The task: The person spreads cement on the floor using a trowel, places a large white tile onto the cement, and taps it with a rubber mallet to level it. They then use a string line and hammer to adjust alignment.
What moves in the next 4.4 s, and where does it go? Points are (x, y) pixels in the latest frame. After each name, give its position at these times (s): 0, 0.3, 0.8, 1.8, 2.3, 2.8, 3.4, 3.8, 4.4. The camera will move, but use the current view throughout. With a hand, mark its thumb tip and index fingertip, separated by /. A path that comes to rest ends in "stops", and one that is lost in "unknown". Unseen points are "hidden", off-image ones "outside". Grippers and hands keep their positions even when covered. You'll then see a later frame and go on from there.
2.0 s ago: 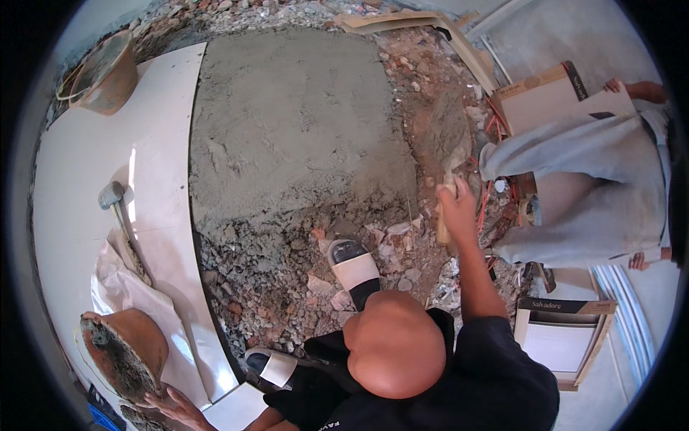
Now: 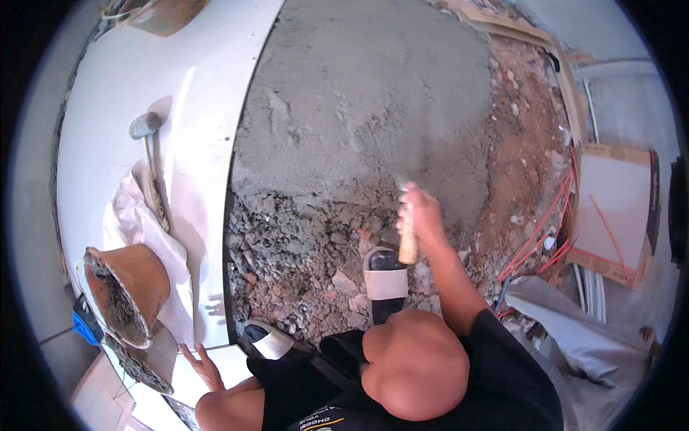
wooden-handled metal trowel: (409, 178) (362, 145) (372, 85) (379, 62) outside (280, 181) (451, 191) (432, 118) (491, 274)
orange bucket of thin cement slurry: (162, 13) (162, 13) (162, 13) (162, 13) (162, 13) (162, 13) (162, 13) (162, 13) outside
left hand: (196, 346)/(180, 345) (201, 348)/(188, 347) (206, 351)/(194, 348) (205, 179)/(186, 159) (222, 161)/(191, 148) (216, 155)/(193, 143) (198, 229)/(186, 213) (147, 200)/(136, 195) (146, 4)/(156, 14)
right hand: (396, 180)/(392, 199) (359, 155)/(354, 166) (377, 104)/(386, 108) (377, 98)/(394, 93) (332, 6)/(339, 2) (300, 217)/(305, 194) (439, 235)/(445, 229) (434, 174)/(436, 168) (453, 282)/(465, 281)

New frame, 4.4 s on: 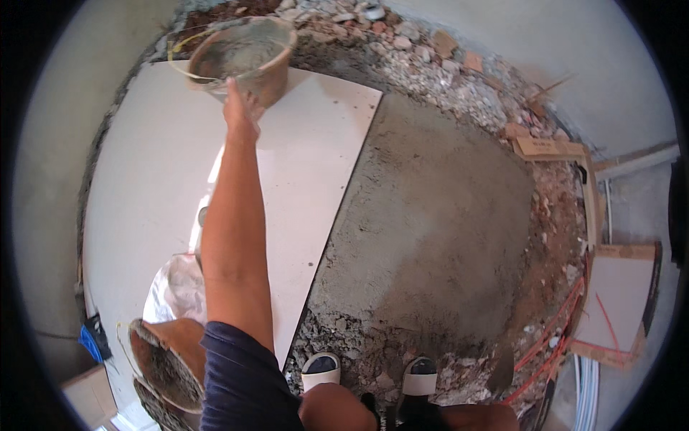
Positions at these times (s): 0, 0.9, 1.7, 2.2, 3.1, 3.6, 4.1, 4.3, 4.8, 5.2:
wooden-handled metal trowel: (501, 377) (539, 307) (251, 262) (278, 264) (260, 277) (276, 234) (273, 265) (274, 275) (250, 210) (258, 249)
orange bucket of thin cement slurry: (244, 62) (260, 216) (262, 226) (265, 230) stops
left hand: (229, 79)/(235, 89) (182, 259)/(219, 256) (220, 282)/(235, 279) (222, 283)/(238, 282) (223, 283)/(239, 278) (222, 286)/(239, 285) stops
right hand: (469, 383)/(478, 381) (531, 348)/(544, 328) (282, 294)/(280, 278) (346, 305)/(333, 265) (316, 318)/(293, 291) (334, 259)/(316, 223) (314, 299)/(300, 276) (321, 317)/(297, 291) (306, 229)/(288, 198) (299, 281)/(286, 256)

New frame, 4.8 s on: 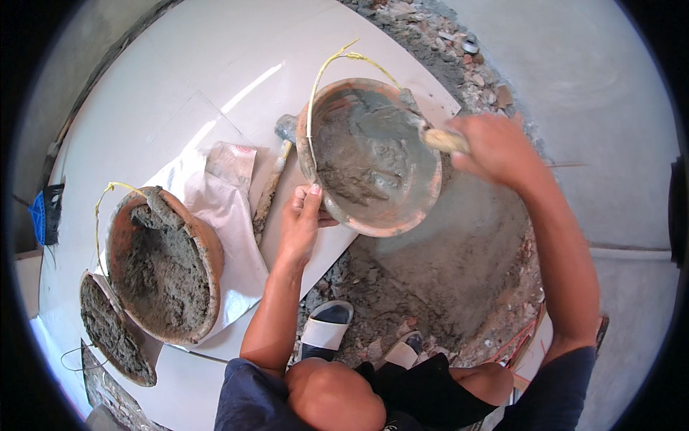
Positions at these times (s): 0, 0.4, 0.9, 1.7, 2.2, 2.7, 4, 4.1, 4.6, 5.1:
wooden-handled metal trowel: (409, 127) (368, 166) (421, 140) (423, 155) (395, 156) (427, 159) (424, 176) (435, 162) (393, 185) (358, 99)
right hand: (462, 161)/(453, 135) (397, 207)/(392, 182) (467, 172)/(457, 139) (469, 208)/(462, 175) (414, 196)/(410, 175) (475, 212)/(471, 183) (479, 202)/(478, 190) (475, 184)/(475, 174) (427, 214)/(426, 205) (396, 93)/(397, 95)

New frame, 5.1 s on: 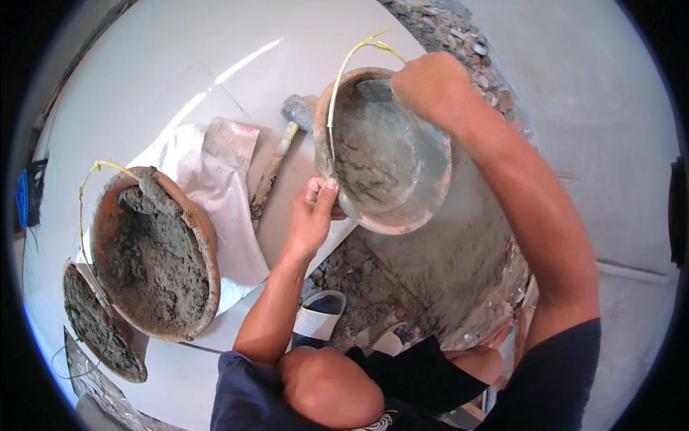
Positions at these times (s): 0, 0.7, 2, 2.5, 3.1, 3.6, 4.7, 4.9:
wooden-handled metal trowel: (382, 91) (415, 167) (433, 140) (392, 116) (412, 188) (377, 126) (406, 184) (429, 158)
left hand: (331, 178)/(339, 191) (330, 172)/(337, 180) (324, 163)/(322, 167) (324, 120)/(304, 124) (317, 119)/(300, 120) (317, 119)/(302, 119) stops
right hand: (423, 91)/(422, 93) (448, 205)/(438, 176) (478, 130)/(487, 114) (429, 55)/(428, 68) (453, 205)/(456, 205) (395, 81)/(400, 91) (447, 158)/(452, 163) (487, 127)/(484, 133)

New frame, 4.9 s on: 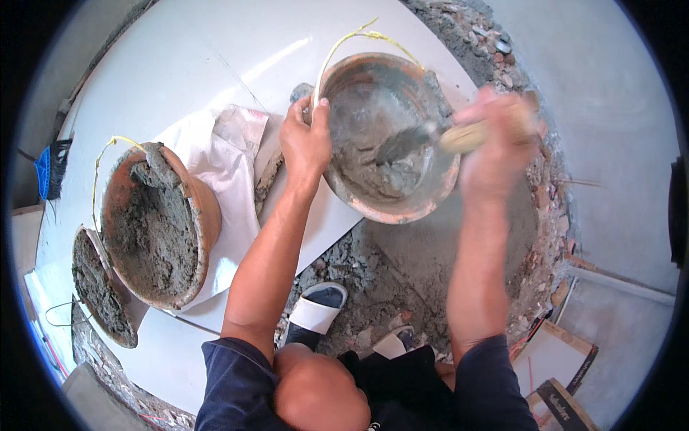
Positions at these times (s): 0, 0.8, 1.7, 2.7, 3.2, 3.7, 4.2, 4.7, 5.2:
wooden-handled metal trowel: (422, 135) (376, 125) (405, 141) (409, 172) (432, 163) (405, 163) (386, 179) (415, 159) (416, 160)
left hand: (321, 100)/(309, 102) (321, 103)/(308, 106) (322, 103)/(310, 104) (326, 101)/(311, 100) (330, 101)/(317, 102) stops
right hand: (485, 99)/(484, 108) (421, 109)/(416, 116) (467, 95)/(458, 107) (450, 179)/(454, 176) (484, 202)/(488, 183) (417, 195)/(430, 179) (414, 227)/(424, 209) (472, 204)/(453, 169) (471, 188)/(469, 178)

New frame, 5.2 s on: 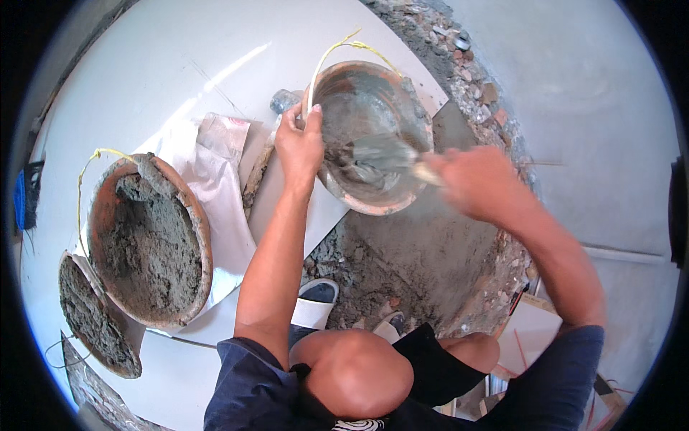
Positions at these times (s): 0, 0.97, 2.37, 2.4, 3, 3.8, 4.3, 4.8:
wooden-handled metal trowel: (398, 155) (378, 178) (383, 155) (380, 152) (378, 135) (408, 183) (459, 235) (434, 153)
right hand: (449, 175)/(446, 167) (406, 212)/(402, 190) (412, 184)/(408, 162) (406, 179)/(402, 157) (400, 161)/(412, 149) (443, 222)/(446, 199) (487, 278)/(492, 256) (467, 207)/(474, 191)

